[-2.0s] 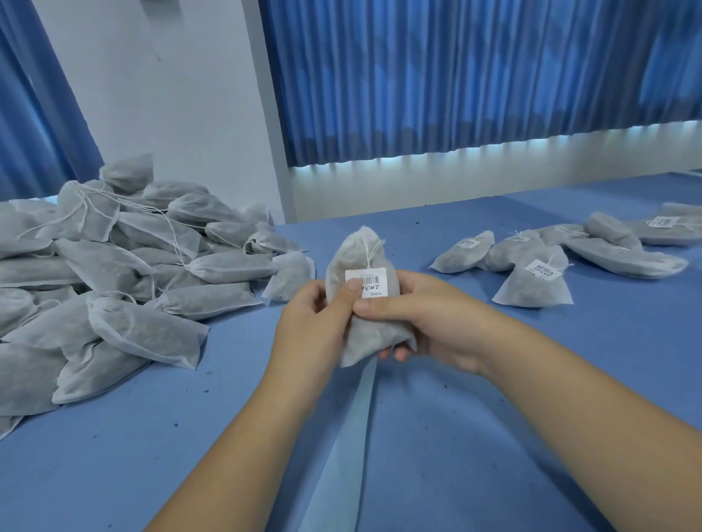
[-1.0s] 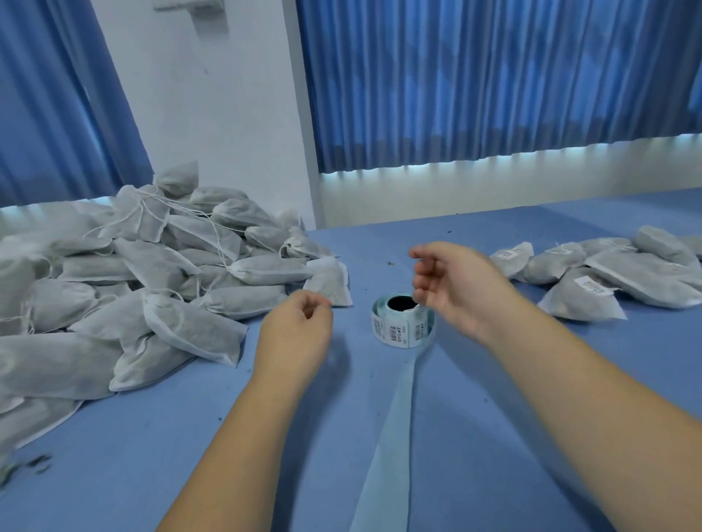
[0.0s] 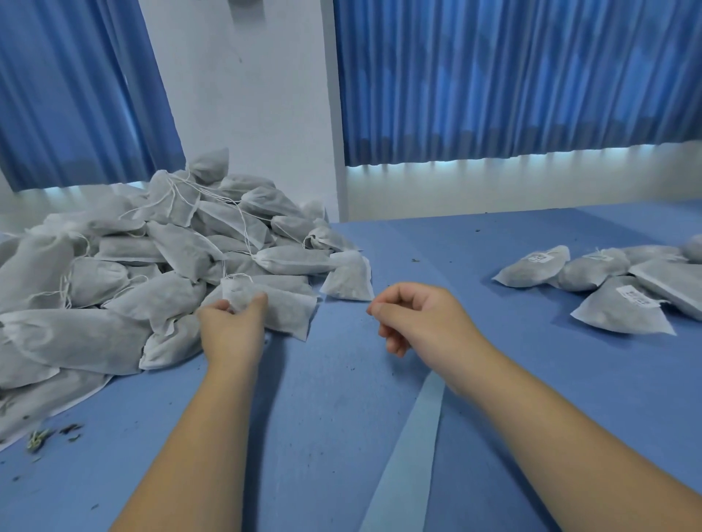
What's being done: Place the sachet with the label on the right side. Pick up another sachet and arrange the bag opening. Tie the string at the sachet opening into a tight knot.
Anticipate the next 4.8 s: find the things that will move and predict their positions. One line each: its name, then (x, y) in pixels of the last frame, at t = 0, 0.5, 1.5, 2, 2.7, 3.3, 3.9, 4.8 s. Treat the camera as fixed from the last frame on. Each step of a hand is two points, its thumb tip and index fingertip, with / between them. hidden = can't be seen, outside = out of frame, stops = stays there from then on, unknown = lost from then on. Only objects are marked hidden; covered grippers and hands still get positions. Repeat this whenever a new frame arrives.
white mesh drawstring sachet: (271, 306) (300, 308) (330, 379) (346, 393) (331, 400) (347, 418) (346, 416) (335, 400)
left hand: (261, 294)/(242, 305) (273, 295)/(277, 291) (384, 288)/(392, 299) (400, 289)/(392, 323) (380, 299)/(387, 338) (378, 300)/(369, 315) (383, 309)/(375, 337) (388, 294)/(389, 319)
right hand: (372, 307)/(371, 317) (373, 305)/(372, 312) (382, 289)/(384, 309) (388, 279)/(383, 299) (398, 285)/(395, 305) (402, 276)/(402, 278) (383, 320)/(389, 324) (382, 314)/(387, 298)

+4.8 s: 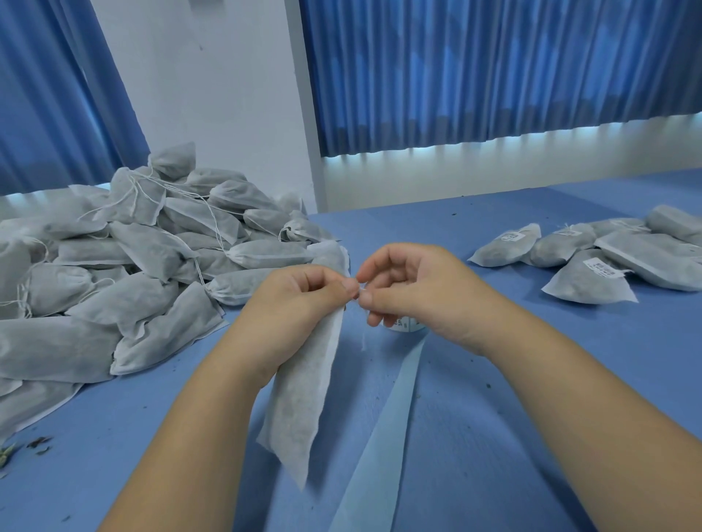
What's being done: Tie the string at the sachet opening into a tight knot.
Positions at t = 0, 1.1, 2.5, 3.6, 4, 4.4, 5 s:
white mesh drawstring sachet: (303, 389) (304, 387) (303, 383) (305, 383) (302, 382) (328, 355) (343, 313)
left hand: (358, 280)/(360, 305) (352, 280)/(356, 297) (350, 277)/(352, 298) (347, 277)/(345, 299) (354, 294)/(344, 308) (356, 328)/(349, 336) (329, 247)/(364, 274)
right hand: (353, 300)/(358, 284) (358, 289)/(363, 305) (382, 266)/(387, 277) (390, 247)/(397, 256) (406, 247)/(416, 254) (432, 229)/(441, 236) (345, 302)/(346, 310)

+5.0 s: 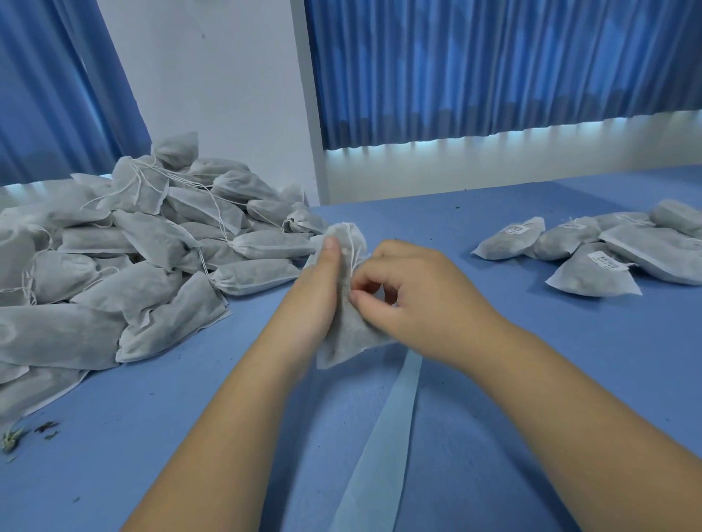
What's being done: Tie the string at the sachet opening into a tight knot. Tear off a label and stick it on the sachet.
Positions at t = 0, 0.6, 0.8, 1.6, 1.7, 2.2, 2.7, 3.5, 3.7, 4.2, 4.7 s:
white mesh drawstring sachet: (349, 302) (346, 299) (337, 288) (349, 325) (346, 327) (356, 340) (363, 337) (371, 350) (372, 353) (359, 351) (339, 308)
roll of barcode labels with blue backing strip: (401, 299) (401, 299) (426, 293) (414, 296) (417, 299) (421, 304) (415, 303) (410, 300) (413, 298) (409, 301) (406, 308)
white barcode label: hidden hidden hidden hidden hidden (420, 320) (410, 322) (421, 322) (424, 322) (432, 322) (423, 273)
left hand: (335, 236)/(369, 264) (342, 276)/(335, 261) (330, 263)/(296, 210) (364, 291)/(387, 308) (367, 290)/(381, 309) (386, 307)/(384, 312) (390, 321)/(396, 322) (401, 321)/(415, 323) (400, 324)/(415, 327) (379, 324)/(379, 335) (335, 283)/(363, 274)
right hand: (351, 291)/(351, 298) (430, 287)/(440, 268) (435, 302)/(432, 269) (383, 310)/(379, 280) (394, 300)/(389, 253) (423, 294)/(413, 298) (421, 300)/(422, 291) (396, 318)/(404, 323) (405, 317)/(412, 329) (449, 321)/(455, 331) (437, 276)/(430, 283)

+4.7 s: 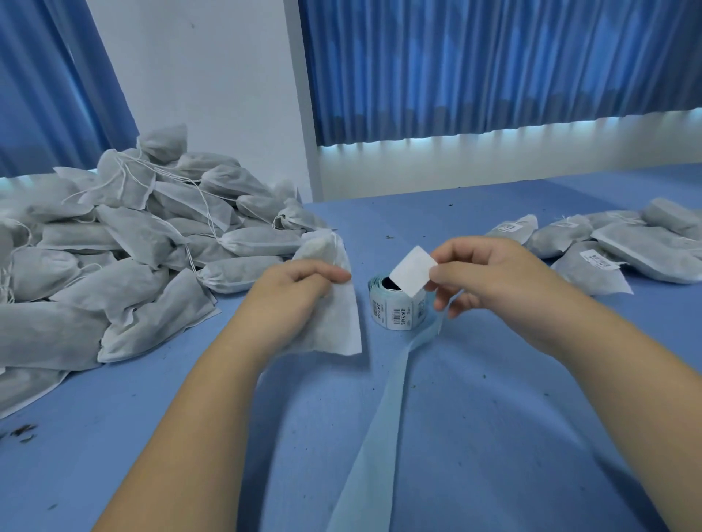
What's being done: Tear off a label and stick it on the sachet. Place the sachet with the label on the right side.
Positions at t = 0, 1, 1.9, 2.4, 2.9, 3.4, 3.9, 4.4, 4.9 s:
white mesh drawstring sachet: (329, 307) (363, 324) (395, 291) (405, 300) (425, 253) (543, 212) stops
white mesh drawstring sachet: (239, 273) (239, 273) (239, 273) (239, 273) (239, 273) (239, 273) (239, 273) (243, 269) (281, 296)
white barcode label: (414, 271) (369, 282) (401, 281) (404, 281) (431, 230) hidden hidden hidden hidden
left hand: (325, 281)/(353, 272) (371, 307)/(413, 267) (409, 262)/(398, 271) (411, 280)/(415, 277) (350, 235)/(383, 247) (347, 269)/(358, 268) (249, 276)/(248, 274) (246, 280)/(224, 264) (283, 250)/(258, 253)
right hand: (428, 274)/(421, 281) (397, 280)/(377, 280) (383, 302)/(381, 285) (408, 257)/(401, 291) (411, 265)/(404, 260) (490, 247)/(492, 248) (327, 247)/(321, 253) (306, 293)/(299, 301) (327, 248)/(305, 233)

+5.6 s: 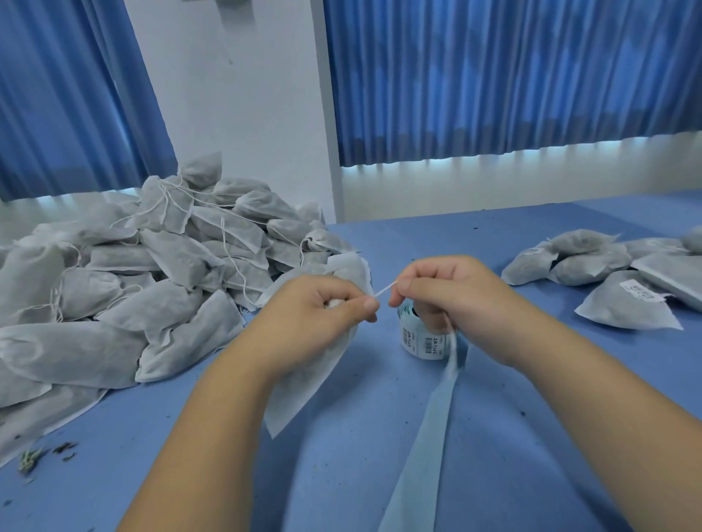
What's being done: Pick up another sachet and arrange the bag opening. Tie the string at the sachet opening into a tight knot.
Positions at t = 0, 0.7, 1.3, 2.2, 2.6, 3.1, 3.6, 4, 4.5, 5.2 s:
white mesh drawstring sachet: (310, 367) (327, 385) (327, 403) (332, 404) (326, 394) (330, 388) (326, 391) (333, 397) (338, 390) (341, 392)
left hand: (379, 298)/(377, 317) (368, 269)/(390, 283) (368, 289)/(364, 305) (377, 306)/(381, 326) (389, 311)/(381, 322) (387, 299)/(377, 317) (382, 297)/(382, 309) (385, 306)/(378, 329) (380, 297)/(375, 320) (383, 296)/(374, 321)
right hand: (393, 287)/(391, 307) (373, 288)/(373, 309) (398, 272)/(392, 260) (381, 310)/(388, 321) (389, 306)/(394, 307) (386, 302)/(374, 296) (385, 304)/(384, 318) (380, 309)/(383, 319) (390, 299)/(396, 301) (377, 302)/(386, 312)

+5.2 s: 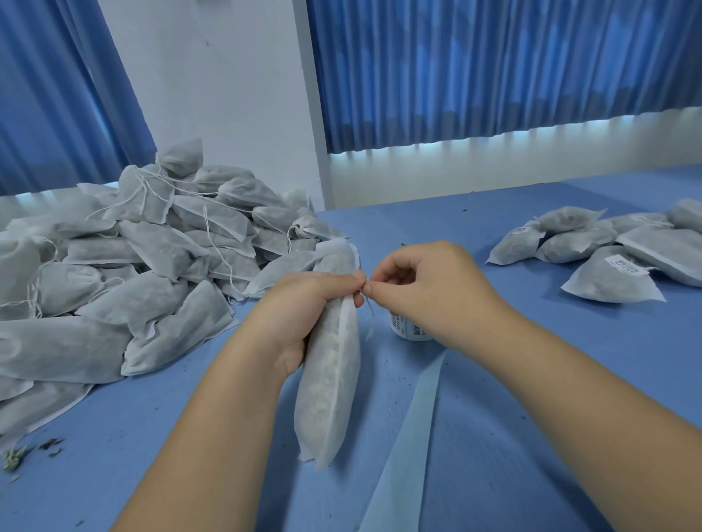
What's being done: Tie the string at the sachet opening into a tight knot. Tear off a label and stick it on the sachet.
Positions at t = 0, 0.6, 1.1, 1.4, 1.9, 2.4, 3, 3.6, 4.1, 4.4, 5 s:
white mesh drawstring sachet: (328, 375) (327, 375) (319, 372) (324, 368) (311, 368) (320, 371) (354, 334) (346, 312) (352, 299) (342, 286) (360, 291)
roll of barcode labels with blue backing strip: (414, 321) (414, 321) (414, 321) (414, 321) (414, 321) (414, 321) (414, 321) (414, 321) (414, 321) (428, 311) (431, 313)
left hand: (368, 278)/(359, 303) (368, 278)/(370, 294) (359, 276)/(361, 294) (370, 273)/(372, 297) (354, 272)/(349, 294) (379, 320)/(359, 328) (359, 278)/(362, 288) (344, 263)/(384, 284) (350, 281)/(325, 250) (335, 266)/(330, 224) (361, 263)/(390, 277)
right hand: (362, 285)/(372, 294) (382, 285)/(379, 294) (393, 269)/(396, 278) (393, 238)/(402, 244) (392, 246)/(398, 257) (417, 252)/(439, 251) (358, 265)/(379, 269) (347, 301)/(344, 307) (451, 272)/(415, 262) (465, 344)/(409, 291) (416, 326)/(406, 303)

